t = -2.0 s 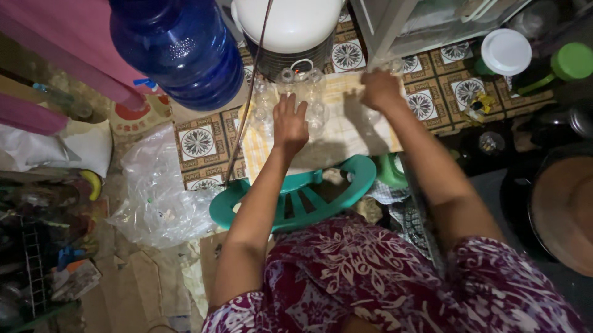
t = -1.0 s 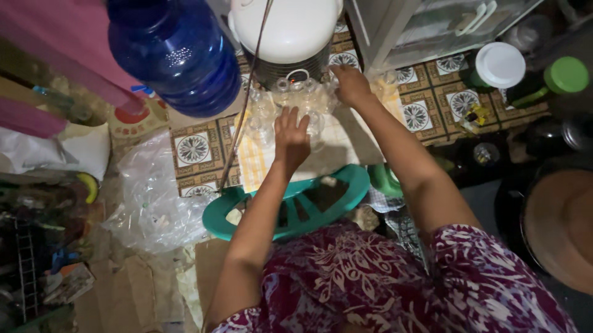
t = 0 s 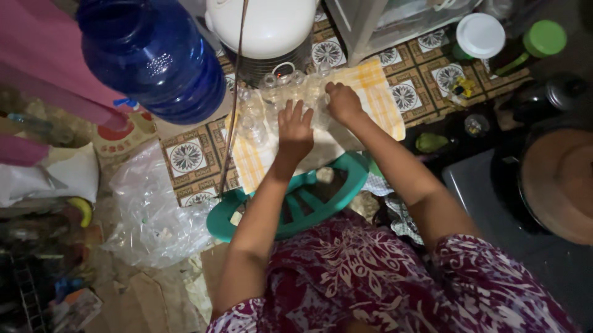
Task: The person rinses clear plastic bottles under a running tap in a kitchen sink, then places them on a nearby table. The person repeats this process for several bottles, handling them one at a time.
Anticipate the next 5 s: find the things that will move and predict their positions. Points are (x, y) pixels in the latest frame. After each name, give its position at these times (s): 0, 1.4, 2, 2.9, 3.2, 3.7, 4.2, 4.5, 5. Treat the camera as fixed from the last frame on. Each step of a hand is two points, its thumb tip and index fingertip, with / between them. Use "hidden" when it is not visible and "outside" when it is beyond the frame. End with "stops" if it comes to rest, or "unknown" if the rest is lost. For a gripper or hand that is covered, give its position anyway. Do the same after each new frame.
left hand: (309, 128)/(310, 110) (549, 325)/outside outside outside outside outside outside outside outside
right hand: (330, 106)/(330, 93) outside outside outside outside outside outside outside outside

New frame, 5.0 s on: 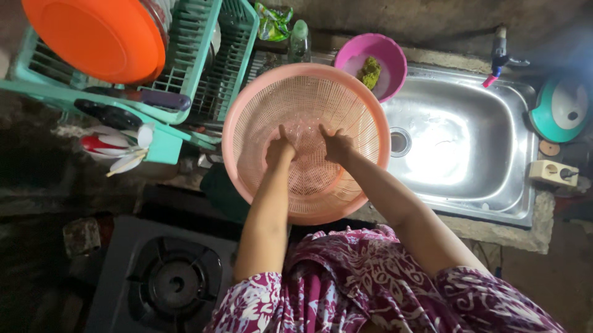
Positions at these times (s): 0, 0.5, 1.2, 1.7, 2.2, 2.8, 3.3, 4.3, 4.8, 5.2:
clear ribbed plastic bottle: (309, 135) (311, 140) (441, 112) (513, 122) (460, 132) (464, 127) (466, 127) (445, 114) stops
clear ribbed plastic bottle: (292, 139) (292, 140) (421, 124) (498, 136) (505, 141) (509, 145) (486, 144) (468, 135) stops
black tap lever: (517, 63) (517, 63) (517, 63) (517, 63) (517, 63) (517, 63) (517, 63) (510, 65) (505, 68) (504, 68)
left hand: (293, 156)/(277, 124) (299, 153)/(287, 136) (434, 134)/(429, 127) (514, 150)/(512, 136) (483, 141)/(493, 136) (483, 129)/(504, 130) (505, 164)/(486, 145) (475, 153)/(457, 131) stops
right hand: (326, 160)/(322, 124) (318, 156)/(325, 122) (465, 149)/(459, 114) (527, 166)/(518, 124) (520, 155)/(497, 142) (531, 130)/(508, 121) (513, 139)/(492, 118) (497, 73)/(504, 69) stops

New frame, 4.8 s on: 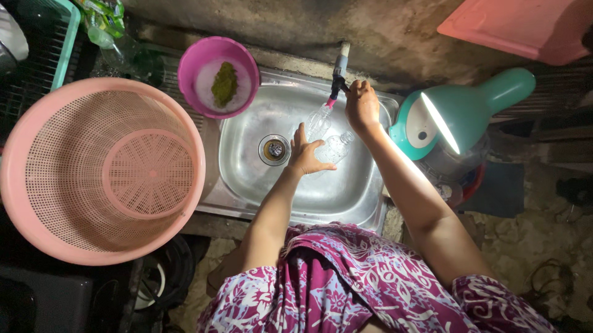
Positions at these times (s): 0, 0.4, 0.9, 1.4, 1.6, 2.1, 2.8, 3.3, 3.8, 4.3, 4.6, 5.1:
clear ribbed plastic bottle: (318, 125) (317, 125) (317, 126) (317, 127) (317, 128) (323, 138) (325, 131) (326, 125) (342, 146) (343, 146) (342, 149) (317, 144)
clear ribbed plastic bottle: (334, 149) (334, 149) (333, 150) (332, 151) (332, 153) (303, 155) (284, 147) (285, 150) (313, 145) (318, 155) (317, 157) (318, 167)
left hand: (334, 170)/(323, 144) (334, 169)/(323, 144) (334, 170)/(323, 144) (332, 172)/(321, 146) (331, 173)/(321, 147) (322, 184)/(317, 160) (276, 151)/(287, 135) (278, 158)/(285, 135) (319, 157)/(305, 128) (326, 164)/(314, 138) (318, 169)/(313, 144) (325, 179)/(312, 153)
right hand: (348, 94)/(354, 90) (347, 94)/(353, 90) (348, 94)/(353, 91) (351, 90)/(354, 87) (345, 107)/(362, 91) (342, 123)/(343, 115) (352, 113)/(355, 104) (365, 111)/(366, 105) (348, 133)/(337, 133) (342, 135)/(334, 137) (340, 137)/(334, 140) (355, 131)/(354, 131)

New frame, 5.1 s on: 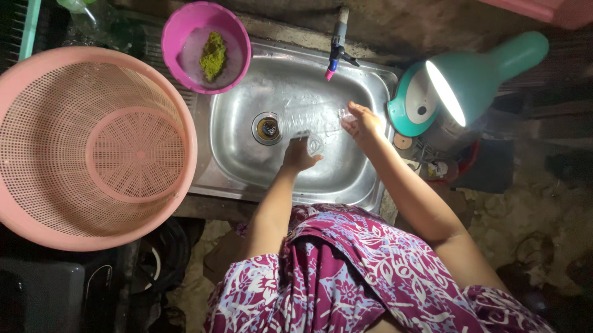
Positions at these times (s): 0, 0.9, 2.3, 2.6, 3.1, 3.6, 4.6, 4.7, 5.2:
clear ribbed plastic bottle: (313, 120) (308, 105) (313, 103) (306, 109) (304, 112) (306, 105) (304, 97) (304, 98) (297, 106)
left hand: (321, 157)/(307, 130) (314, 118)/(295, 91) (319, 119)/(302, 92) (308, 125)/(296, 93) (275, 102)/(266, 92) (298, 99)/(269, 75) (271, 97)/(258, 78) (284, 93)/(261, 72) (256, 105)/(276, 109)
right hand: (353, 106)/(351, 106) (348, 77)/(355, 61) (355, 63)/(352, 57) (341, 73)/(350, 62) (338, 100)/(342, 88) (341, 107)/(332, 100) (345, 98)/(341, 84) (343, 104)/(337, 93) (341, 94)/(346, 74)

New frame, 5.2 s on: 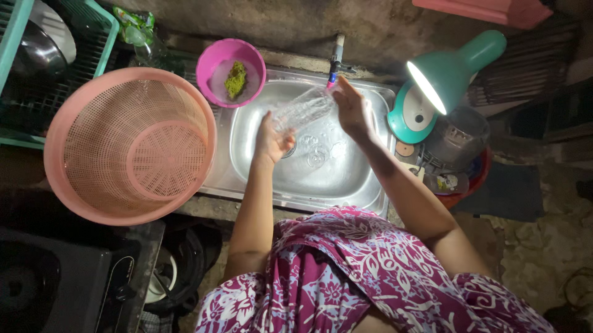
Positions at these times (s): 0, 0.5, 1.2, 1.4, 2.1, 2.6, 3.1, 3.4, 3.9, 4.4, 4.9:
clear ribbed plastic bottle: (303, 111) (305, 111) (302, 113) (302, 123) (307, 109) (303, 114) (304, 106) (303, 105) (310, 113) (316, 108) (330, 147)
left hand: (269, 112)/(286, 118) (272, 106)/(274, 99) (272, 117)/(291, 120) (282, 123)/(305, 129) (289, 103)/(275, 89) (280, 115)/(297, 116) (288, 100)/(270, 82) (274, 101)/(272, 94) (287, 117)/(308, 124) (299, 114)/(311, 115) (308, 88)/(316, 92)
right hand: (338, 96)/(342, 80) (342, 96)/(340, 90) (324, 97)/(330, 77) (312, 99)/(318, 80) (342, 112)/(337, 102) (311, 105)/(319, 79) (337, 109)/(337, 100) (339, 96)/(341, 82) (317, 94)/(330, 65) (310, 114)/(328, 78) (319, 110)/(312, 101)

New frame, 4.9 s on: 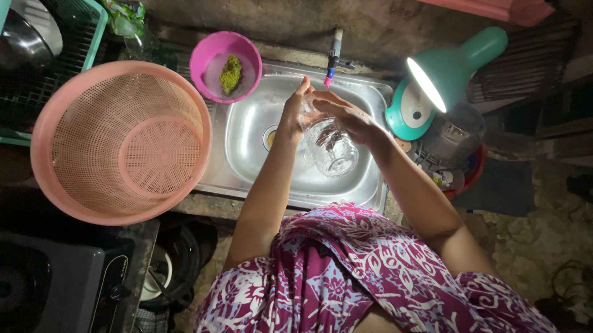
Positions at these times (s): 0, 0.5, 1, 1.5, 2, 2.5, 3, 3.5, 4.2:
clear ribbed plastic bottle: (329, 143) (332, 126) (332, 111) (328, 96) (329, 97) (331, 100) (331, 105) (334, 109) (331, 112)
left hand: (306, 82)/(314, 86) (307, 95)/(309, 85) (326, 130)/(320, 82) (341, 118)/(323, 77) (339, 118)/(323, 78) (340, 123)/(327, 80) (340, 130)/(325, 87) (344, 133)/(327, 90) (345, 137)/(327, 94)
right hand: (319, 106)/(311, 96) (337, 97)/(325, 96) (346, 80)/(324, 90) (346, 87)/(333, 94) (347, 89)/(332, 93) (347, 91)/(333, 96) (348, 97)/(332, 104) (350, 100)/(335, 106) (347, 103)/(331, 109)

